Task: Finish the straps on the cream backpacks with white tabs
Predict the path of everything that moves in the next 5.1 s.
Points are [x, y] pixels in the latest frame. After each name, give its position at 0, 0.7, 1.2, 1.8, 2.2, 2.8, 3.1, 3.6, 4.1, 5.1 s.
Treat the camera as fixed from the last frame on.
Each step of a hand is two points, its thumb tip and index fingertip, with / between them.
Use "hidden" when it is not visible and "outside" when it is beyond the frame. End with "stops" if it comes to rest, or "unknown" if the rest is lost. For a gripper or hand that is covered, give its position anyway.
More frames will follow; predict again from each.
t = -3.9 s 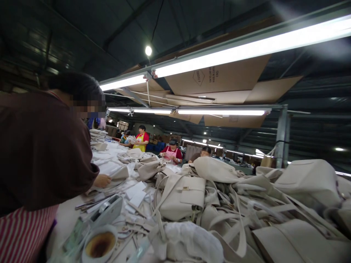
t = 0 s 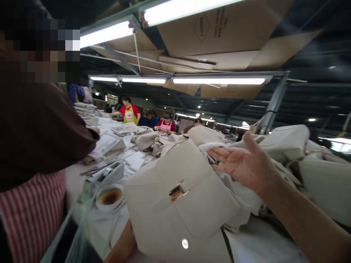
cream backpack with gold clasp: [178, 205] [198, 208] [207, 216] [199, 208] [206, 201] [217, 202] [210, 195] [210, 193] [226, 213] [229, 222]
short cream strap: hidden hidden [142, 202] [142, 201] [152, 180] [228, 170] [214, 165] [218, 169] [220, 194] [212, 198]
left hand: [151, 220]/[151, 224] [150, 220]/[153, 220] [144, 210]/[147, 210] [146, 185]/[145, 180] [143, 172]/[147, 173] [223, 181]/[228, 179] [210, 151]/[210, 158] [222, 156]/[220, 157] [220, 168]/[216, 169] [209, 190]/[208, 184]
right hand: [242, 128]/[210, 140] [194, 153]/[196, 147] [197, 165]/[197, 167] [207, 195]/[203, 181] [212, 201]/[205, 190] [226, 195]/[212, 203] [222, 186]/[212, 186] [215, 169]/[213, 175] [215, 189]/[210, 192] [212, 191]/[209, 187]

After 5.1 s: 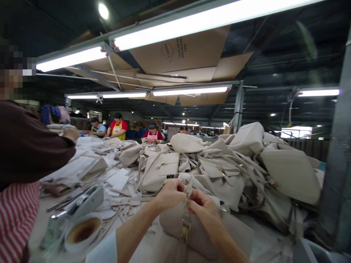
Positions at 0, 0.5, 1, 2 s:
cream backpack with gold clasp: [203, 230] [202, 233] [202, 210] [202, 212]
short cream strap: [186, 208] [190, 204] [190, 195] [189, 201]
left hand: [185, 200]/[183, 194] [189, 200]/[185, 195] [187, 200]/[185, 201] [191, 203]/[185, 201]
right hand: [186, 201]/[184, 196] [189, 203]/[191, 195] [191, 204]/[189, 199] [191, 209]/[192, 194]

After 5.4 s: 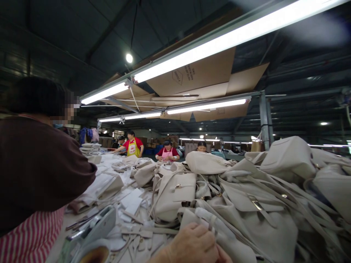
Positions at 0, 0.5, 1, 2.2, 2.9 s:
cream backpack with gold clasp: [217, 237] outside outside outside outside
short cream strap: [212, 225] [202, 245] outside outside outside
left hand: [217, 255]/[211, 256] [202, 225]/[204, 229] [214, 231]/[211, 241] [212, 244]/[211, 252] [209, 242]/[209, 248]

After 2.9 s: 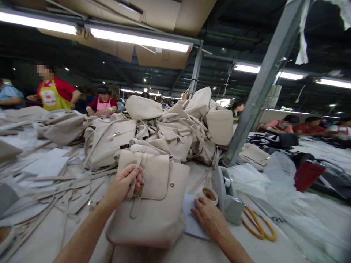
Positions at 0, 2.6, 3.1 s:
cream backpack with gold clasp: [149, 201] [157, 186] [155, 179]
short cream strap: [136, 196] [132, 187] [132, 186]
white wrapping paper sheet: [193, 217] hidden [68, 212]
left hand: [141, 169]/[142, 172] [134, 189]/[127, 189] [135, 189]/[125, 191]
right hand: [195, 208]/[194, 207] [143, 174]/[131, 182] [134, 176]/[131, 179]

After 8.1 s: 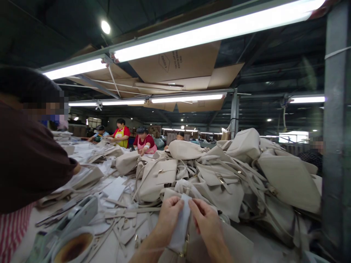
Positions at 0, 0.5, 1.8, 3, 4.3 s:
cream backpack with gold clasp: [200, 237] [196, 237] [198, 256] [194, 253] [192, 242]
white wrapping paper sheet: [181, 223] [185, 212] [185, 230] [187, 228] [182, 242]
piece of clear tape: hidden hidden [227, 215] hidden [185, 212]
left hand: [186, 201]/[184, 208] [180, 203]/[186, 206] [191, 210]/[189, 208] [188, 213]/[188, 216] [183, 214]/[176, 221]
right hand: [189, 203]/[188, 205] [184, 201]/[186, 209] [240, 220]/[232, 220] unknown

